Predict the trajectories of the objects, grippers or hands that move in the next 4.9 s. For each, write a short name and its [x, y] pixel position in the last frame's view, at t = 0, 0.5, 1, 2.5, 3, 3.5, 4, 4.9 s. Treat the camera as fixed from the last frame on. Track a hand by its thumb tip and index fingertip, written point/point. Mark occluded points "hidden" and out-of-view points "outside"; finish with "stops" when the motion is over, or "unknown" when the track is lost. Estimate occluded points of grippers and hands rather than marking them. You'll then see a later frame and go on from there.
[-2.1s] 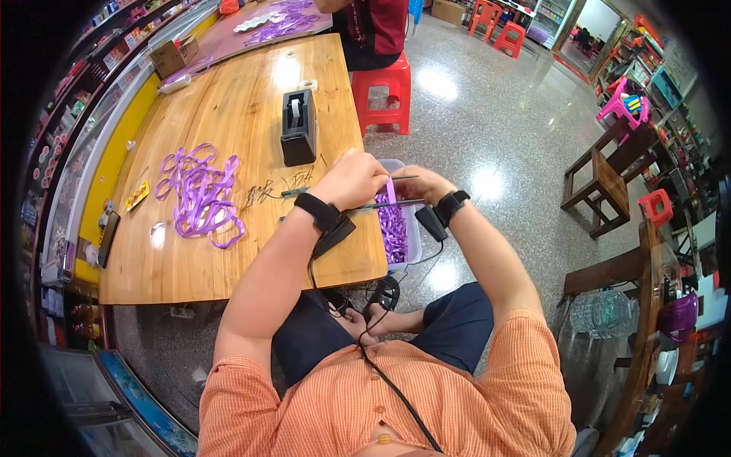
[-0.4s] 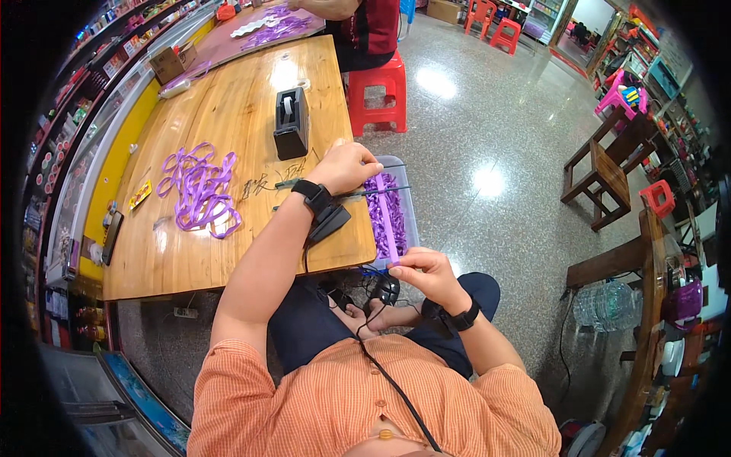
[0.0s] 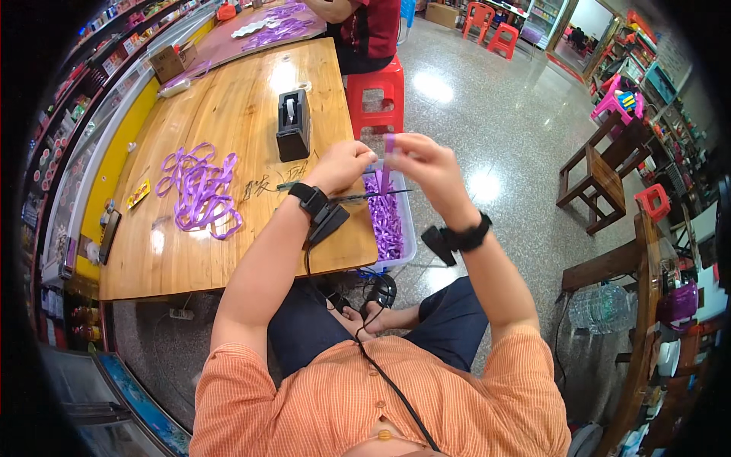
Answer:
purple ribbon: [387, 163] [378, 161] [383, 184] [381, 182] [381, 185] [381, 183] [390, 188] [398, 194]
left hand: [374, 159]/[370, 163] [367, 146]/[365, 153] [377, 170]/[372, 172] [381, 178]/[378, 196] [380, 189]/[380, 206] [386, 192]/[386, 202] [395, 197]/[397, 205] [396, 202]/[400, 215]
right hand: [391, 164]/[389, 142] [374, 152]/[376, 142] [391, 183]/[381, 175] [390, 200]/[378, 208] [390, 203]/[383, 210] [386, 148]/[383, 159] [298, 120]/[308, 125] [294, 116]/[296, 121]

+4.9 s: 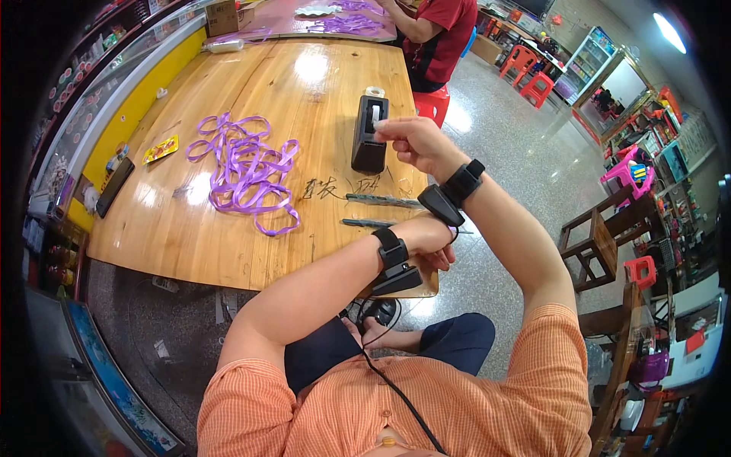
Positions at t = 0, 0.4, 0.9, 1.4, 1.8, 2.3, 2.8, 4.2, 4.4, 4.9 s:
purple ribbon: [453, 232] [451, 228] [448, 223] [445, 218] [444, 221] [444, 222] [444, 223] [447, 223] [443, 225] [447, 219]
small piece of clear tape: [376, 125] [378, 155] [379, 180] [454, 207] [442, 215] [441, 215] [440, 215] hidden hidden hidden
left hand: [450, 239]/[450, 252] [456, 244]/[449, 260] [455, 242]/[448, 259] [446, 241]/[441, 245] [448, 241]/[441, 243] [448, 243]/[443, 245] [450, 243]/[443, 243] [450, 242]/[443, 244] [449, 242]/[442, 246] [447, 240]/[439, 240]
right hand: [380, 126]/[379, 131] [381, 154]/[382, 158] [385, 177]/[387, 179] [456, 206]/[453, 208] [451, 216]/[449, 212] [452, 217]/[446, 210] [450, 216]/[444, 212] [462, 217]/[447, 214] [455, 225]/[438, 222] [465, 221]/[465, 220]

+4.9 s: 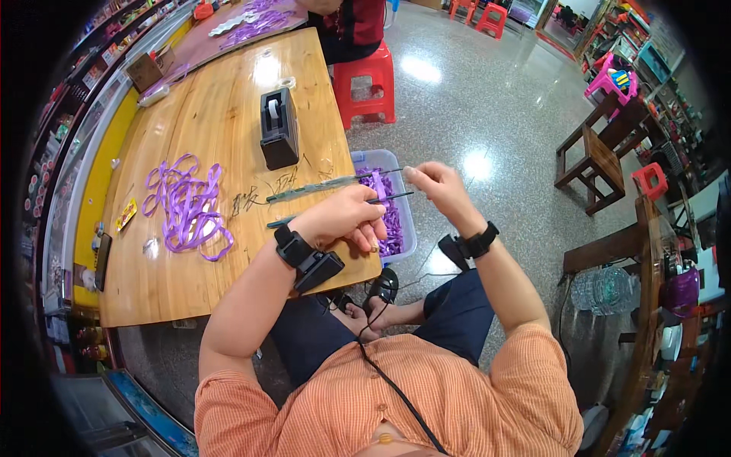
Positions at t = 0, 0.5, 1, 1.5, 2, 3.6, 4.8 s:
purple ribbon: [379, 186] [379, 186] [379, 188] [379, 188] [379, 187] [381, 190] [397, 255]
left hand: [383, 209]/[381, 210] [382, 210]/[380, 214] [381, 210]/[383, 215] [382, 210]/[386, 213] [380, 209]/[384, 209] [383, 210]/[385, 213] [400, 250]/[408, 238]
right hand: [406, 180]/[411, 178] [388, 170]/[389, 171] [381, 186]/[376, 192] [386, 182]/[371, 189] [389, 163]/[369, 184] [388, 173]/[383, 181] [415, 248]/[401, 249]

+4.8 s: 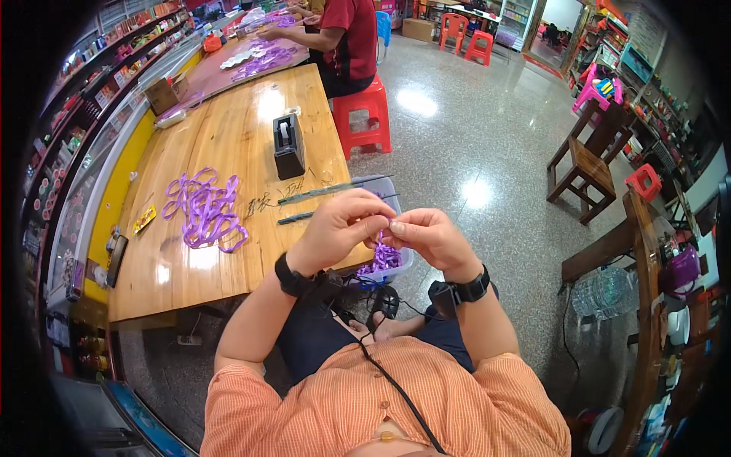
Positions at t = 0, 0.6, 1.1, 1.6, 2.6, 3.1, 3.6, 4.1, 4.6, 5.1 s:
purple ribbon: [383, 232] [383, 268] [373, 276] hidden hidden hidden hidden hidden hidden hidden
pile of purple ribbons: [206, 209] [206, 209] [206, 209] [206, 209] [235, 217] [226, 218] [215, 203] stops
purple ribbon: hidden hidden hidden hidden [292, 221] [298, 219] [310, 232] [406, 232] [426, 220] [405, 211]
left hand: [384, 225]/[391, 216] [372, 275]/[372, 253] [366, 280]/[368, 266] [256, 240]/[256, 237] [267, 149]/[270, 153] [223, 64]/[230, 73] [187, 129]/[181, 130] [382, 251]/[388, 240] [401, 201]/[404, 206] [393, 190]/[398, 190]
right hand: [397, 226]/[386, 229] [394, 278]/[395, 266] [388, 282]/[388, 269] [402, 248]/[401, 237] [381, 226]/[377, 212] [329, 257]/[325, 251] [361, 249]/[361, 245] [419, 220]/[415, 211] [438, 224]/[446, 206] [415, 203]/[414, 196]

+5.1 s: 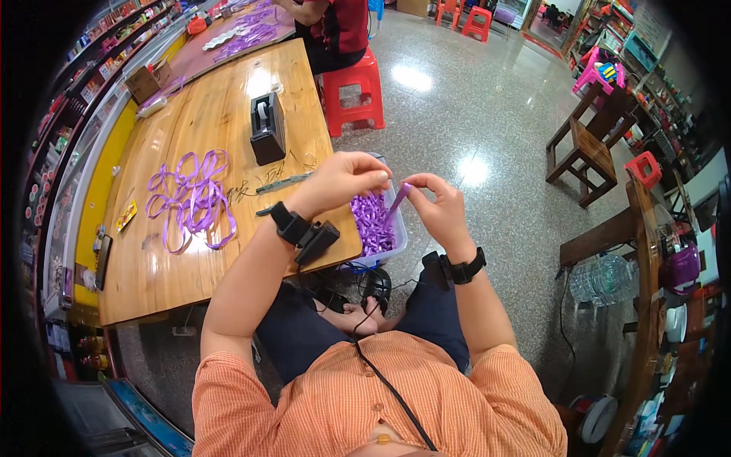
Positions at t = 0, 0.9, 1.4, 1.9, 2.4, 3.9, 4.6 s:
purple ribbon: [399, 199] [373, 167] [362, 196] [367, 222] stops
left hand: [385, 176]/[390, 175] [355, 151]/[358, 152] [350, 174]/[356, 159] [352, 176]/[357, 158] [378, 292]/[379, 288] [369, 261]/[366, 258] [364, 242]/[366, 241]
right hand: [409, 190]/[408, 181] [379, 155]/[374, 150] [361, 223]/[362, 224] [368, 266]/[370, 271] [374, 283]/[375, 288] stops

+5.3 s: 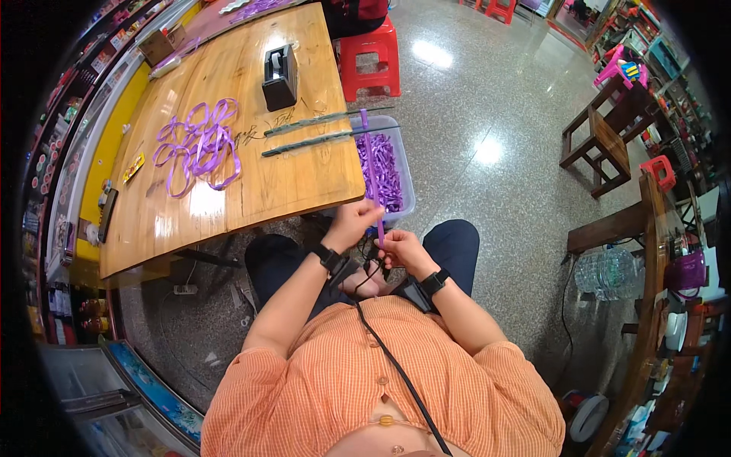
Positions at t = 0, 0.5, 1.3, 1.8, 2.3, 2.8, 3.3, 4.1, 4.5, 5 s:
purple ribbon: [372, 174] [370, 148] [366, 137] [371, 157] [370, 153] [367, 140] [367, 136] [373, 183] stops
left hand: [381, 214]/[377, 215] [376, 173]/[370, 178] [372, 172]/[367, 174] [376, 176]/[375, 184] [375, 177]/[374, 181] [373, 175]/[372, 180] [383, 184]/[380, 189] [388, 258]/[387, 267] stops
right hand: [380, 240]/[381, 245] [388, 176]/[387, 173] [367, 139]/[362, 139] [385, 207]/[381, 203] [390, 189]/[388, 184] [372, 156]/[368, 160] [367, 145]/[370, 149] [368, 155]/[367, 168] [375, 144]/[369, 151] [384, 207]/[372, 218]

